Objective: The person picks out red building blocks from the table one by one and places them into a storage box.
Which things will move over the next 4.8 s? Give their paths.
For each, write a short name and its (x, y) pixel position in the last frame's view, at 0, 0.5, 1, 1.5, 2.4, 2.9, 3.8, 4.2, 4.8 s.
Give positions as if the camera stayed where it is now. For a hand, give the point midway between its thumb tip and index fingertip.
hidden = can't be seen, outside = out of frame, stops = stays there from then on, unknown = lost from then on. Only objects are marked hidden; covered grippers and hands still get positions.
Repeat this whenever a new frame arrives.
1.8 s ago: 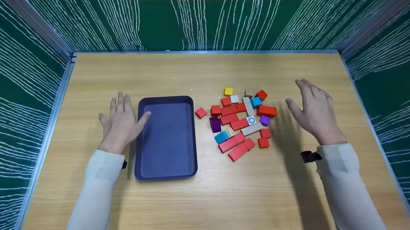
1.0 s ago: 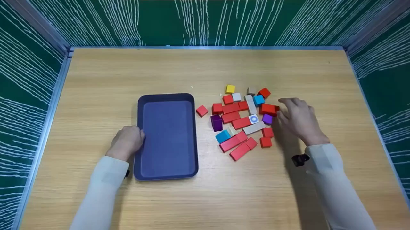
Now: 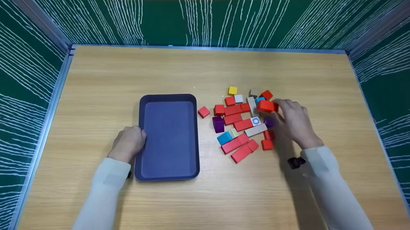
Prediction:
red rectangular block: (268, 107) (210, 100) (184, 106) (183, 109) stops
red cube block: (266, 95) (266, 95) (266, 95) (266, 95) (266, 95) (266, 95) (266, 93) (248, 90) (192, 109)
right hand: (281, 106) (224, 100) (196, 103) (195, 106) (265, 88) (275, 93) (275, 93) (257, 90) (203, 108)

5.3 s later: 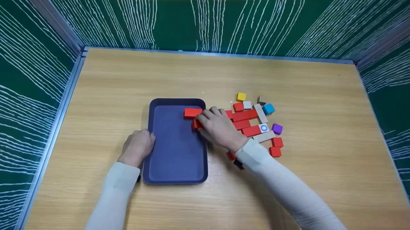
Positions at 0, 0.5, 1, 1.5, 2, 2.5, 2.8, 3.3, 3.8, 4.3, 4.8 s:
red cube block: (229, 114) (229, 114) (229, 114) (229, 114) (229, 114) (226, 114) (215, 118) (199, 131) (197, 139) stops
right hand: (206, 122) (204, 124) (211, 119) (236, 110) (236, 114) (235, 113) (224, 117) (207, 130) (206, 137) (206, 136) (237, 126)

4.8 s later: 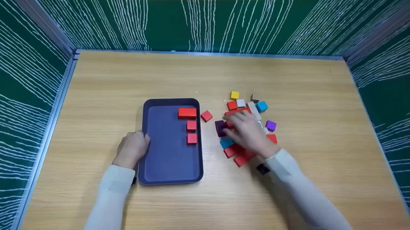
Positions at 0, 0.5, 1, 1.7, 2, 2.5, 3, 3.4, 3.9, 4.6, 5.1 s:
red rectangular block: (245, 129) (245, 129) (245, 129) (245, 127) (229, 127) (190, 144) (187, 153) stops
right hand: (231, 124) (254, 122) (253, 128) (252, 126) (238, 127) (199, 142) (195, 152) (195, 153) (195, 153) (234, 124) (245, 122)

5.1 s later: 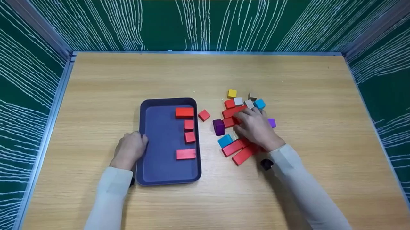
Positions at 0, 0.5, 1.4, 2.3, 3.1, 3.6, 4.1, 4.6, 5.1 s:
red rectangular block: (231, 122) (231, 122) (184, 120) (174, 128) stops
red cube block: (204, 115) (204, 115) (204, 115) (204, 115) (204, 115) (204, 115) (203, 115) (197, 113) (176, 137)
right hand: (242, 120) (242, 122) (196, 119) (186, 126) (205, 107) (212, 112) (213, 114) (205, 112) (184, 135)

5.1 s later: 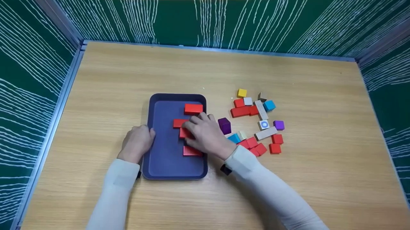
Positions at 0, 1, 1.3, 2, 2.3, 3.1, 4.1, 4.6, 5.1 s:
red rectangular block: (240, 112) (240, 112) (240, 112) (241, 112) (239, 112) (192, 102) (172, 111) stops
right hand: (192, 132) (206, 120) (236, 110) (251, 112) (250, 112) (204, 100) (186, 109) (187, 106) (223, 97)

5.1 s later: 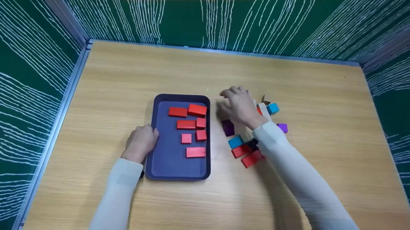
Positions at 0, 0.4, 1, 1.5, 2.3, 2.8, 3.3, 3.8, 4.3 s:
red cube block: (243, 104) (243, 104) (241, 104) (214, 112) (190, 157) (196, 167) stops
right hand: (228, 99) (245, 102) (246, 105) (218, 111) (194, 155) (200, 165) (203, 165) (262, 149) (284, 152)

